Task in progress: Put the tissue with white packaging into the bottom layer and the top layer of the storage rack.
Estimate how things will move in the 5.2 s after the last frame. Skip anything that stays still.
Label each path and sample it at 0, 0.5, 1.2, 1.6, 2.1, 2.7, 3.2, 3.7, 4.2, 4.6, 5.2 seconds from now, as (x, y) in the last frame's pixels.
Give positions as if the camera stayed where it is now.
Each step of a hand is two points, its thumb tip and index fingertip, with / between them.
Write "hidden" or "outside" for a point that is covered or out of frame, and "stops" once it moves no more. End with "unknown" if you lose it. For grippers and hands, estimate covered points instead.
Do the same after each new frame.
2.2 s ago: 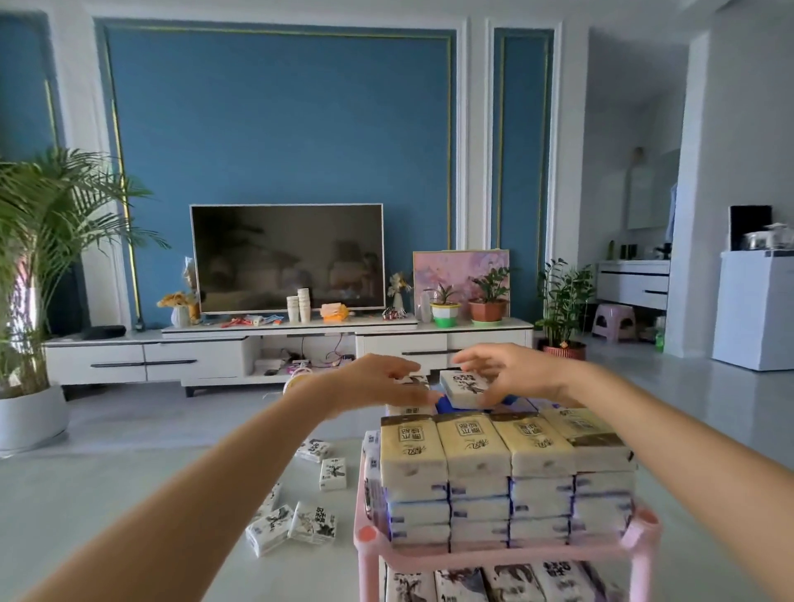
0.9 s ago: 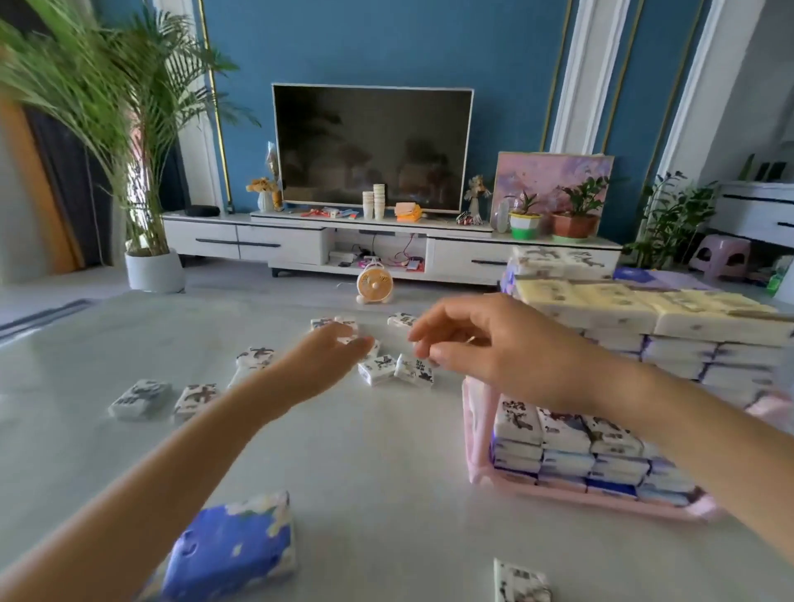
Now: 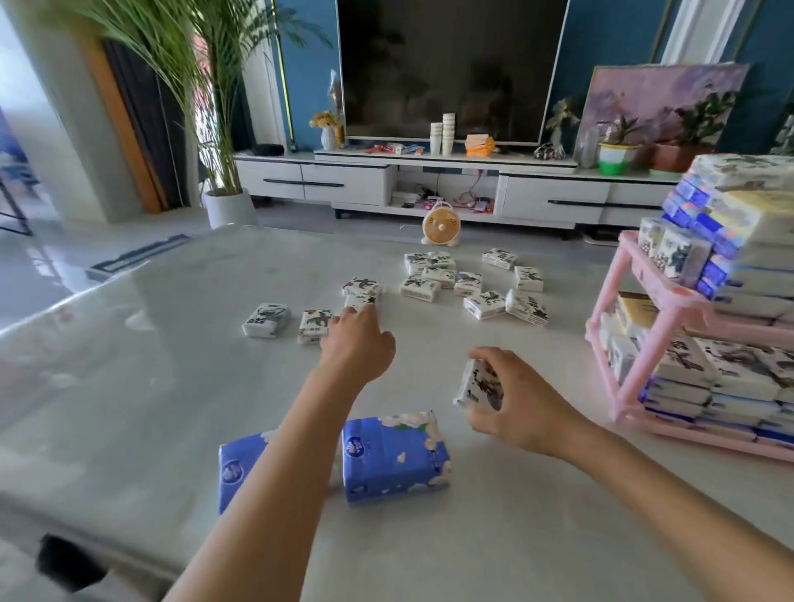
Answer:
white printed tissue pack: (315, 324) (315, 324) (346, 372) (395, 381) (417, 356) outside outside outside outside outside outside
white printed tissue pack: (479, 385) (444, 378) (459, 385) (456, 382) (462, 388) outside outside outside outside stops
left hand: (378, 329)/(369, 315) (360, 348)/(345, 329) (322, 377)/(357, 357) (396, 385)/(389, 344) (414, 386)/(417, 326) outside outside (793, 106)/(698, 163) outside/(732, 119) outside/(779, 157) (749, 96)/(703, 140)
right hand: (462, 412)/(461, 351) (436, 401)/(437, 362) (451, 408)/(459, 349) (456, 407)/(459, 350) (454, 414)/(468, 356) outside outside outside outside outside outside

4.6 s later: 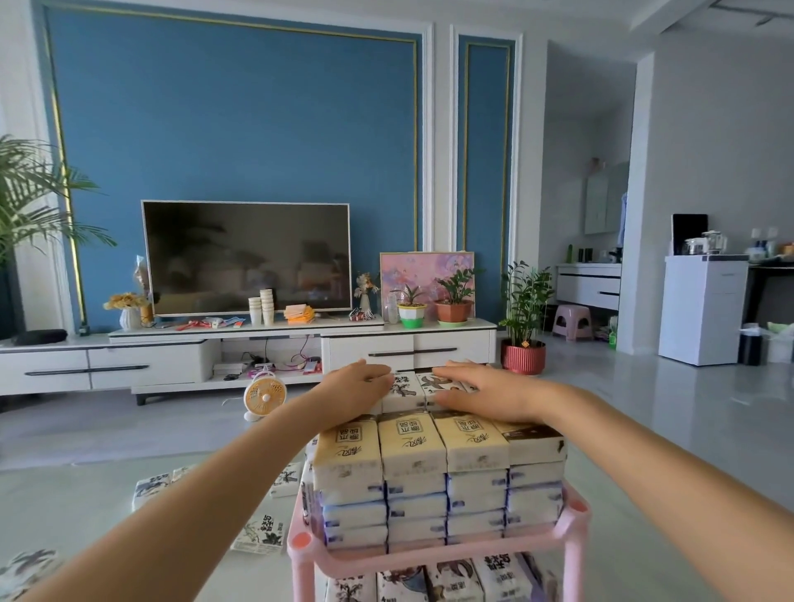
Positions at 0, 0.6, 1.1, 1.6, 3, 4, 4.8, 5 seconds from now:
white printed tissue pack: outside outside outside outside outside outside outside (328, 413)
white printed tissue pack: outside outside outside outside outside outside (590, 582) (442, 414)
left hand: (394, 374)/(394, 368) (287, 364)/(302, 380) outside outside outside/(34, 563) outside outside/(381, 527) (325, 377)/(323, 363)
right hand: (428, 394)/(425, 365) (469, 304)/(441, 326) outside outside outside outside outside/(585, 556) (440, 429)/(438, 378)

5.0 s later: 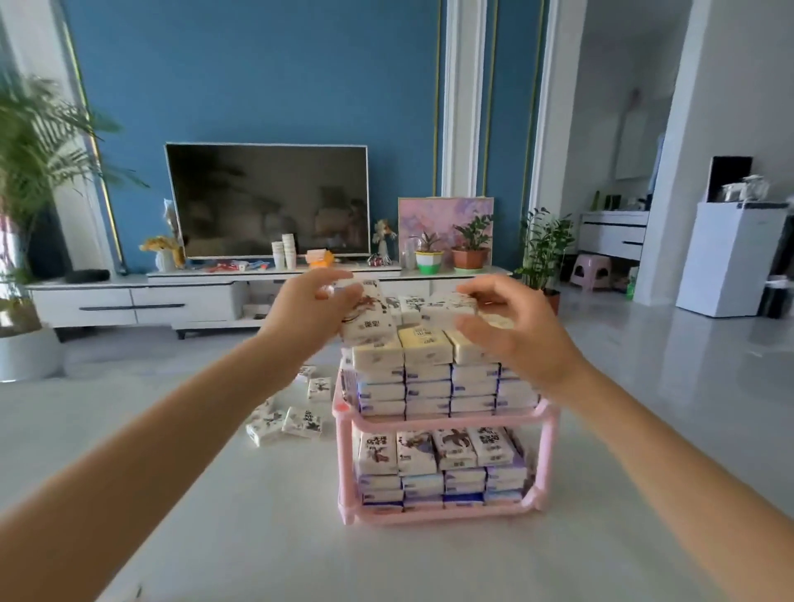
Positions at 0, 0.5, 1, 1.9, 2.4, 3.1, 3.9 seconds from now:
white printed tissue pack: (363, 313) (383, 335) stops
white printed tissue pack: (448, 310) (425, 329) stops
left hand: (362, 284)/(358, 278) (359, 292)/(346, 298) (371, 290)/(357, 306) (359, 275)/(357, 294) (358, 281)/(382, 318) (300, 288)/(319, 314) (212, 444)/(203, 422)
right hand: (445, 316)/(446, 285) (481, 302)/(478, 273) (506, 310)/(519, 289) (500, 267)/(498, 266) (484, 272)/(486, 290) (456, 240)/(454, 228) (283, 450)/(299, 417)

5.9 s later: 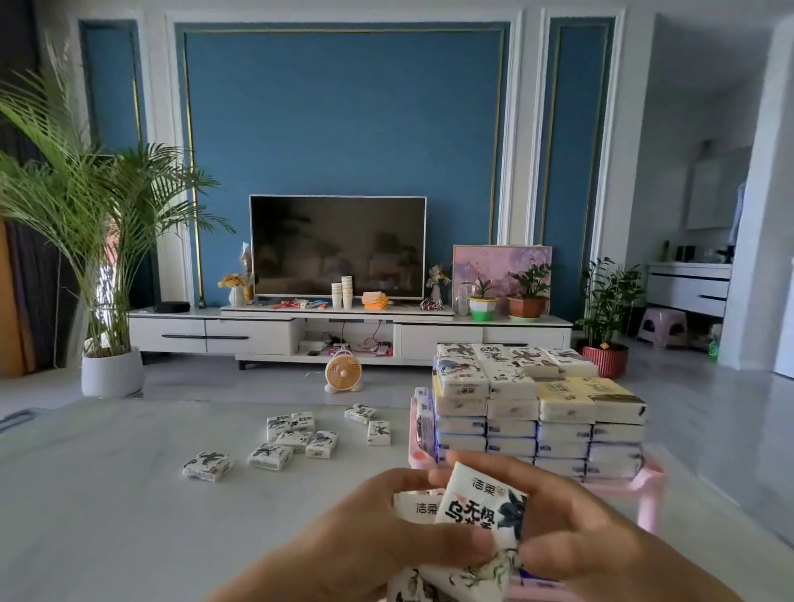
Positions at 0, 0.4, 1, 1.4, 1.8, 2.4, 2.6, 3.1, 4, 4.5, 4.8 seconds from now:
white printed tissue pack: hidden (493, 461) (522, 379) (530, 361) (579, 349) (552, 377) stops
white printed tissue pack: (478, 528) (541, 440) (612, 368) (597, 378) stops
right hand: (521, 586)/(445, 463) (593, 547)/(533, 389) (604, 381)/(595, 345) (592, 374)/(577, 321) (569, 374)/(545, 307) (548, 380)/(532, 337) (594, 334)/(579, 316) (598, 325)/(586, 325) (579, 310)/(571, 328) (318, 482)/(301, 480) (305, 521)/(299, 500)

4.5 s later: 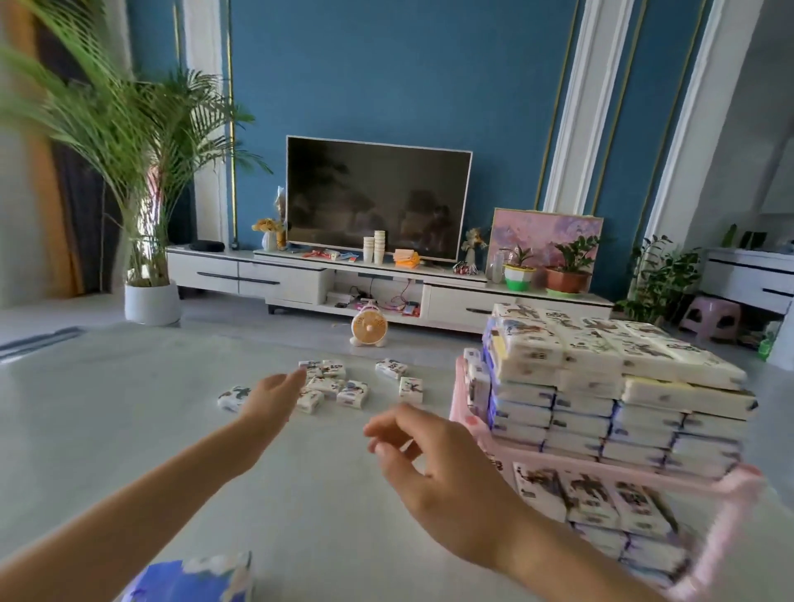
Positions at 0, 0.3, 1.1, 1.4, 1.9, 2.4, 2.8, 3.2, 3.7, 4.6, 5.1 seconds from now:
white printed tissue pack: (234, 398) (234, 398) (243, 404) (242, 420) (332, 387) (459, 274) (519, 295) (518, 310) stops
white printed tissue pack: (308, 401) (308, 401) (289, 404) (284, 444) (404, 397) (619, 266) (587, 300) (565, 313) hidden hidden hidden
white printed tissue pack: (325, 386) (325, 386) (325, 386) (325, 386) (325, 386) (325, 386) (325, 386) (325, 386) (325, 386) (325, 386) (288, 450)
white printed tissue pack: (352, 393) (352, 393) (352, 393) (352, 393) (352, 393) (352, 393) (352, 393) (352, 393) (352, 393) (349, 389) (335, 407)
left hand: (312, 370)/(314, 388) (241, 434)/(231, 405) (256, 405)/(226, 372) (248, 443)/(238, 384) (363, 431)/(358, 373) (457, 266)/(447, 274) (521, 277)/(505, 282) (499, 296)/(493, 307) (437, 308)/(440, 319) (328, 399)/(335, 363) (281, 450)/(305, 426)
right hand: (370, 436)/(351, 431) (339, 468)/(333, 446) (283, 411)/(305, 391) (271, 470)/(286, 434) (404, 403)/(422, 354) (621, 258)/(626, 241) (584, 279)/(580, 286) (564, 286)/(574, 297) (500, 245)/(481, 251) (340, 389)/(368, 361) (317, 411)/(332, 403)

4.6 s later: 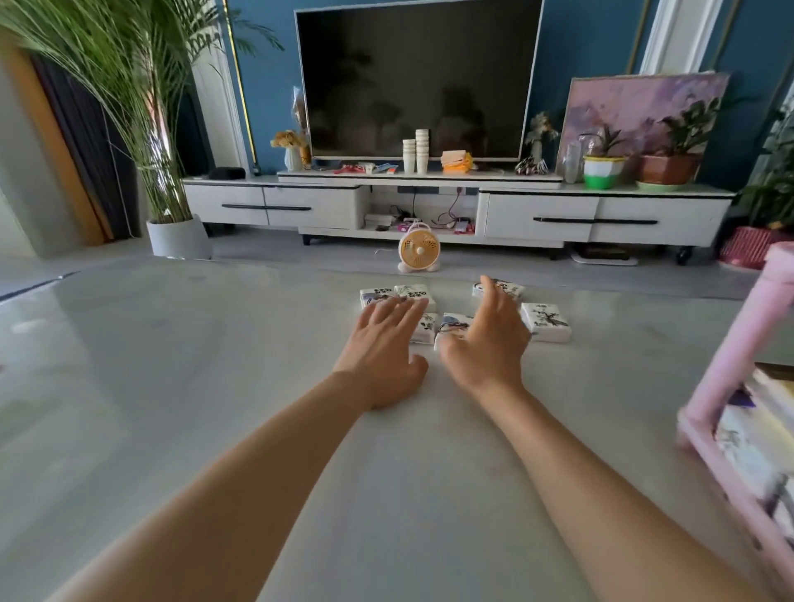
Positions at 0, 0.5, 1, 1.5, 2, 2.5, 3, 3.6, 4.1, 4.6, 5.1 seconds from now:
white printed tissue pack: (422, 328) (376, 440) (418, 490) outside hidden outside hidden hidden hidden hidden hidden
white printed tissue pack: (454, 328) (438, 359) (549, 530) hidden hidden hidden outside hidden hidden hidden hidden
white printed tissue pack: (376, 297) (376, 297) (376, 297) (376, 297) (376, 297) (376, 297) (376, 297) (376, 297) (376, 297) (376, 297) (377, 318)
white printed tissue pack: (413, 294) (413, 294) (413, 294) (413, 294) (413, 294) (413, 294) (413, 294) (413, 294) (413, 294) (413, 294) (400, 313)
left hand: (424, 346)/(426, 288) (368, 446)/(399, 398) (399, 543)/(365, 431) (507, 582)/(418, 484) unknown
right hand: (445, 330)/(481, 281) (415, 370)/(435, 353) (555, 589)/(553, 512) unknown

